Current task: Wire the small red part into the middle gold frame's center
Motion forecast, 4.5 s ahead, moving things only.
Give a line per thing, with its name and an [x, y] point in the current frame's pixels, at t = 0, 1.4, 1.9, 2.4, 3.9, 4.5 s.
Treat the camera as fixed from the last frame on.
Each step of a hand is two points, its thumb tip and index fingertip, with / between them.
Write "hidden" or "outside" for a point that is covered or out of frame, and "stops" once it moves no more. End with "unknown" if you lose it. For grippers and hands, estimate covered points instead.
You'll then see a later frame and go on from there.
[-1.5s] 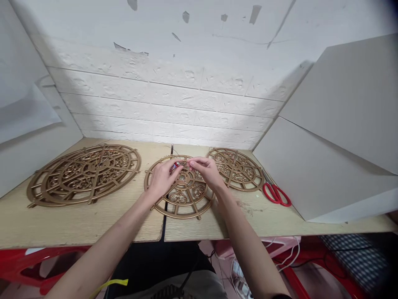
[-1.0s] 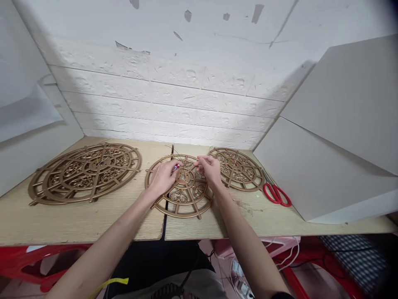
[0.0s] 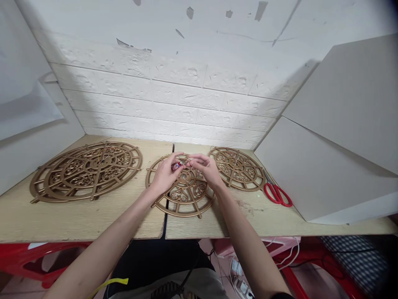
small red battery: [177, 166] [173, 164] [174, 165] [175, 167] [169, 163] [168, 162]
left hand: [184, 166]/[184, 153] [184, 163]/[187, 162] [183, 164]/[186, 158] [176, 167]/[184, 152] [180, 160]/[174, 145] [178, 159]/[171, 145]
right hand: [190, 162]/[189, 158] [187, 161]/[185, 162] [182, 168]/[181, 166] [187, 162]/[186, 164] [190, 160]/[186, 164] [193, 157]/[194, 160]

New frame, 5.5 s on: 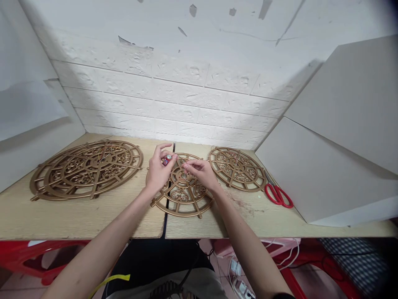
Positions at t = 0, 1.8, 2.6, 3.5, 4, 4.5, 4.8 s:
small red battery: [166, 160] [170, 164] [170, 164] [175, 170] [171, 166] [171, 164] [171, 162]
thin copper wire: [183, 164] [184, 147] [183, 160] [183, 164] [185, 157] [184, 159] [186, 156]
left hand: [176, 156]/[172, 145] [180, 164]/[179, 165] [179, 163]/[181, 162] [182, 171]/[181, 173] [178, 165]/[178, 166] unknown
right hand: [185, 165]/[182, 168] [181, 178]/[173, 190] [181, 172]/[179, 170] [182, 172]/[180, 170] [183, 169]/[181, 169] [179, 172]/[178, 174] [182, 169]/[180, 167]

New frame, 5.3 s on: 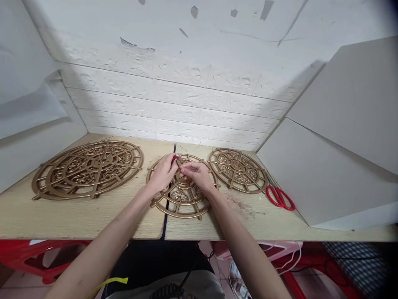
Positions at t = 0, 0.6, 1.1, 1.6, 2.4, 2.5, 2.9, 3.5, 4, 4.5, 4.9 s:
small red battery: [174, 159] [175, 161] [175, 160] [179, 164] [179, 166] [179, 166] [179, 167] [179, 167] [179, 168] [171, 184] [173, 182]
left hand: [176, 162]/[181, 159] [180, 162]/[184, 156] [178, 162]/[180, 155] [182, 166]/[185, 161] [183, 167]/[186, 161] [184, 167]/[186, 161] [184, 167]/[186, 160] [184, 167]/[186, 160] [183, 167]/[183, 164] [179, 167]/[179, 167] [177, 165]/[175, 166]
right hand: [181, 170]/[180, 168] [180, 173]/[189, 166] [181, 172]/[182, 165] [183, 166]/[184, 164] [183, 166]/[183, 164] [183, 166]/[184, 164] [183, 166]/[184, 164] [183, 166]/[183, 165] [183, 167]/[182, 165] [181, 177]/[179, 174] [177, 181]/[174, 177]

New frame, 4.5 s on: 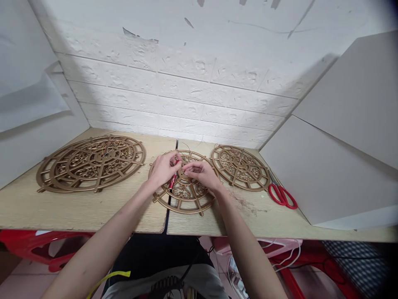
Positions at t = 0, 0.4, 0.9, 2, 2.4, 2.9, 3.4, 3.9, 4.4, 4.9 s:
small red battery: [173, 179] [176, 178] [176, 174] [176, 172] [176, 174] [176, 174] [174, 171] [172, 173] [176, 162] [178, 165]
left hand: [181, 163]/[181, 163] [179, 161]/[177, 162] [177, 159]/[173, 159] [175, 159]/[174, 160] [174, 159]/[174, 160] [174, 159]/[173, 161] [177, 153]/[172, 149] [178, 152]/[179, 152] [188, 162]/[186, 163] [186, 167]/[186, 168]
right hand: [184, 173]/[182, 170] [179, 177]/[176, 173] [180, 176]/[178, 172] [177, 184]/[178, 177] [178, 183]/[178, 177] [177, 183]/[177, 179] [191, 163]/[188, 162] [184, 172]/[181, 172] [187, 166]/[186, 166] [190, 163]/[189, 164]

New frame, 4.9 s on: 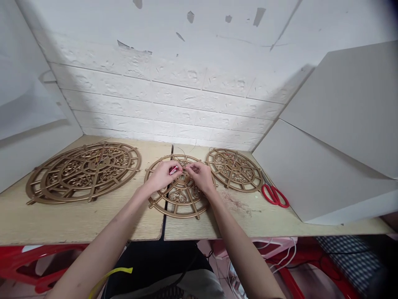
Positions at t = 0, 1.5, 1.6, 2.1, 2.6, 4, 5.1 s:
right hand: [186, 167]/[185, 169] [179, 173]/[180, 164] [179, 173]/[181, 164] [177, 175]/[178, 171] [180, 169]/[179, 169] [181, 168]/[179, 171] [178, 170]/[178, 170]

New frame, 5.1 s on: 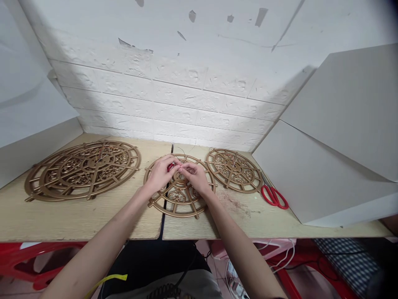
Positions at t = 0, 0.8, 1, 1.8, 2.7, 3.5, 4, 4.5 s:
thin copper wire: [183, 156] [184, 156] [184, 157] [189, 154] [202, 153] [201, 153] [195, 153] [182, 156]
left hand: [179, 166]/[181, 166] [178, 164]/[179, 165] [177, 163]/[177, 165] [174, 161]/[174, 162] [171, 160]/[174, 158] [172, 161]/[175, 159] [175, 162]/[179, 162] [184, 170]/[185, 170]
right hand: [178, 169]/[178, 169] [186, 164]/[184, 165] [186, 167]/[185, 167] [183, 168]/[182, 171] [194, 160]/[195, 159] [195, 160]/[194, 158] [194, 160]/[192, 158] [187, 166]/[184, 163]

